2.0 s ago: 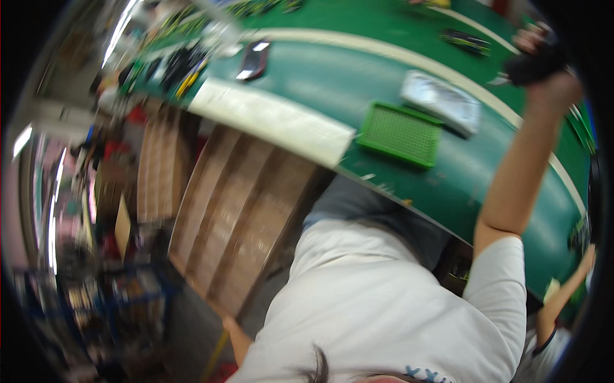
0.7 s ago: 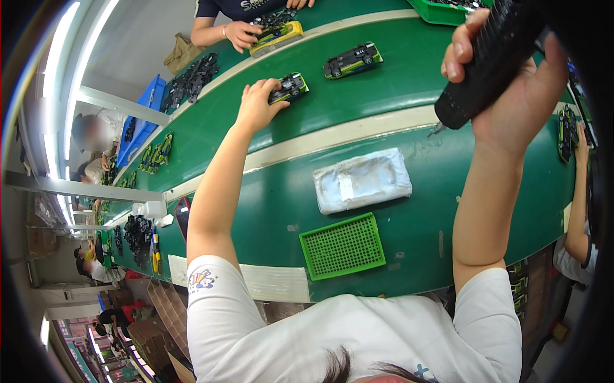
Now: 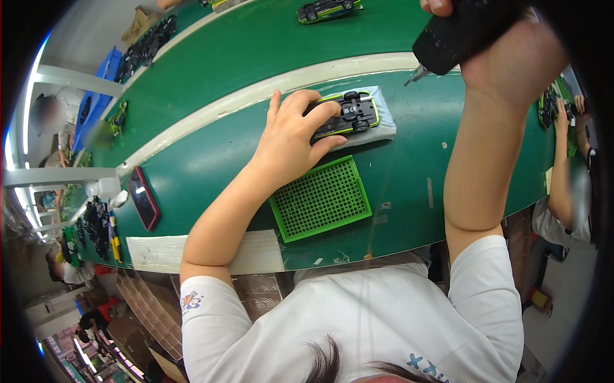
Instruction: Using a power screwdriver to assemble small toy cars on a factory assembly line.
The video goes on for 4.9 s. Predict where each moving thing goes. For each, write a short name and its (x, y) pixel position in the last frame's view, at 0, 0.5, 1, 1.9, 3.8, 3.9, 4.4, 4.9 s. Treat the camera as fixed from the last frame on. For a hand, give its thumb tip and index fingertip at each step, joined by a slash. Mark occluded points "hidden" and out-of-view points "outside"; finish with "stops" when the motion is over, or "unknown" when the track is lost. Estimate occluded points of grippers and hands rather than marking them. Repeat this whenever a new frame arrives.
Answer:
black power screwdriver: (475, 27) (411, 137) (404, 120) (405, 147) (394, 120) (397, 124) (440, 85) (420, 44)
left hand: (337, 140)/(332, 110) (334, 129)/(337, 109) (333, 127)/(337, 108) (335, 128)/(337, 108) (334, 129)/(339, 106) (336, 129)/(340, 106) (334, 132)/(335, 112) (327, 138)/(331, 117)

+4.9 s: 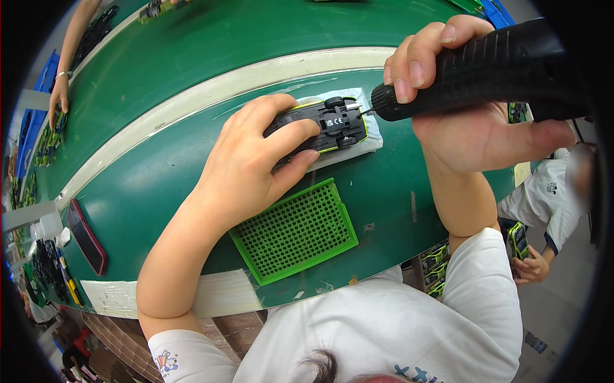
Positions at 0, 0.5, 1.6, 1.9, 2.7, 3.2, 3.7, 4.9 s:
black power screwdriver: (485, 72) (477, 70) (462, 188) (445, 185) (443, 186) (452, 183) (468, 161) (481, 173)
right hand: (570, 216)/(451, 40) (568, 133)/(415, 40) (537, 283)/(435, 163) (513, 280)/(386, 170) (502, 278)/(373, 171) (512, 270)/(386, 167) (538, 231)/(447, 140) (543, 261)/(485, 152)

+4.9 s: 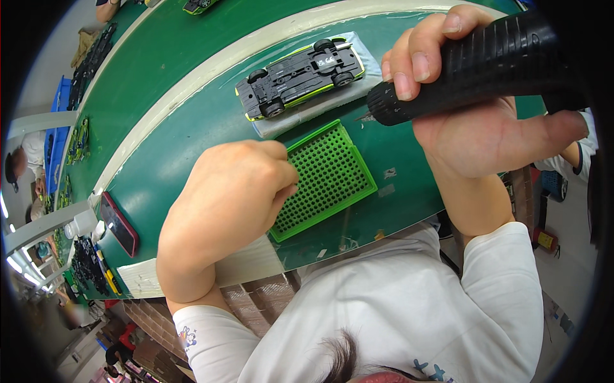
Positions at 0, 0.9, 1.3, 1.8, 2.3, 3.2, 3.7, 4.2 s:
black power screwdriver: (480, 67) (504, 75) (512, 86) (520, 96) (512, 95) outside outside outside
tiny metal screw: hidden hidden (352, 128) (341, 127) (341, 130) (172, 120) hidden hidden
left hand: (283, 190)/(282, 184) (344, 148)/(338, 140) (339, 127)/(346, 126) (328, 108)/(343, 131) (331, 113)/(344, 130) (287, 134)/(241, 73) (290, 124)/(254, 73) (288, 120)/(262, 82)

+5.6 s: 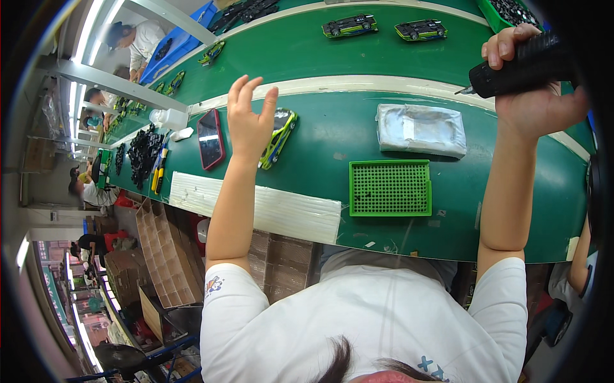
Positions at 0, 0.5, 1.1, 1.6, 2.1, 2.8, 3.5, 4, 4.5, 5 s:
black power screwdriver: (528, 67) (535, 57) (540, 49) hidden hidden (562, 116) (509, 142) (487, 150) (483, 148) (482, 146)
black and lime toy car: (276, 137) (231, 223) (241, 191) hidden hidden hidden hidden hidden hidden hidden
black and lime toy car: (349, 26) (349, 26) (349, 26) (349, 26) (349, 26) (402, 110) (427, 126) (431, 123) stops
left hand: (277, 95)/(256, 79) (238, 223)/(221, 212) (226, 188)/(222, 188) (195, 214)/(197, 215) (396, 21)/(386, 8) (424, 123)/(423, 93) (422, 141)/(421, 116) (422, 134)/(423, 116) stops

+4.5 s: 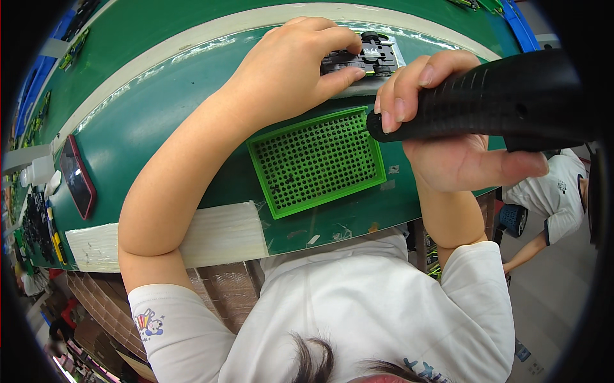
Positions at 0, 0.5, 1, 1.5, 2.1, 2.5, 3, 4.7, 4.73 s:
black power screwdriver: (485, 99) (485, 97) (529, 53) (499, 25) (493, 29) (510, 42) (493, 115) outside outside
black and lime toy car: (347, 57) (348, 57) (344, 66) (342, 73) (345, 72) (346, 62) (351, 60) (348, 71) (348, 71)
left hand: (354, 73)/(350, 50) (351, 73)/(350, 48) (348, 78)/(347, 53) (344, 81)/(347, 54) (343, 82)/(347, 54) (356, 76)/(354, 50) (352, 75)/(349, 50) (308, 100)/(289, 41) (308, 100)/(291, 42)

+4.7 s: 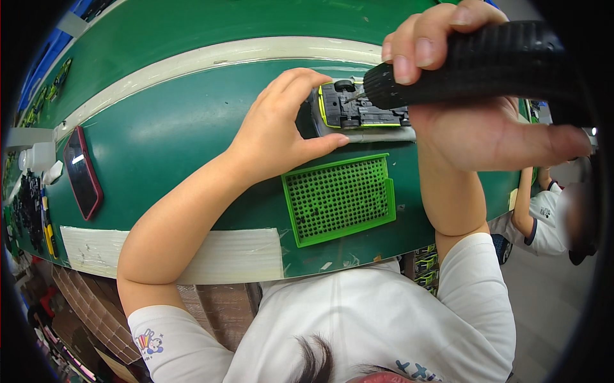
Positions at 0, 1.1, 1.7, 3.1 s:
black power screwdriver: (470, 65) (458, 36) (561, 98) hidden
black and lime toy car: (365, 107) (366, 105) (62, 212) (146, 296)
left hand: (333, 137)/(327, 78) (334, 130)/(329, 82) (44, 208)/(22, 171) (143, 289)/(133, 296)
right hand: (573, 213)/(469, 6) (531, 113)/(373, 18) unknown

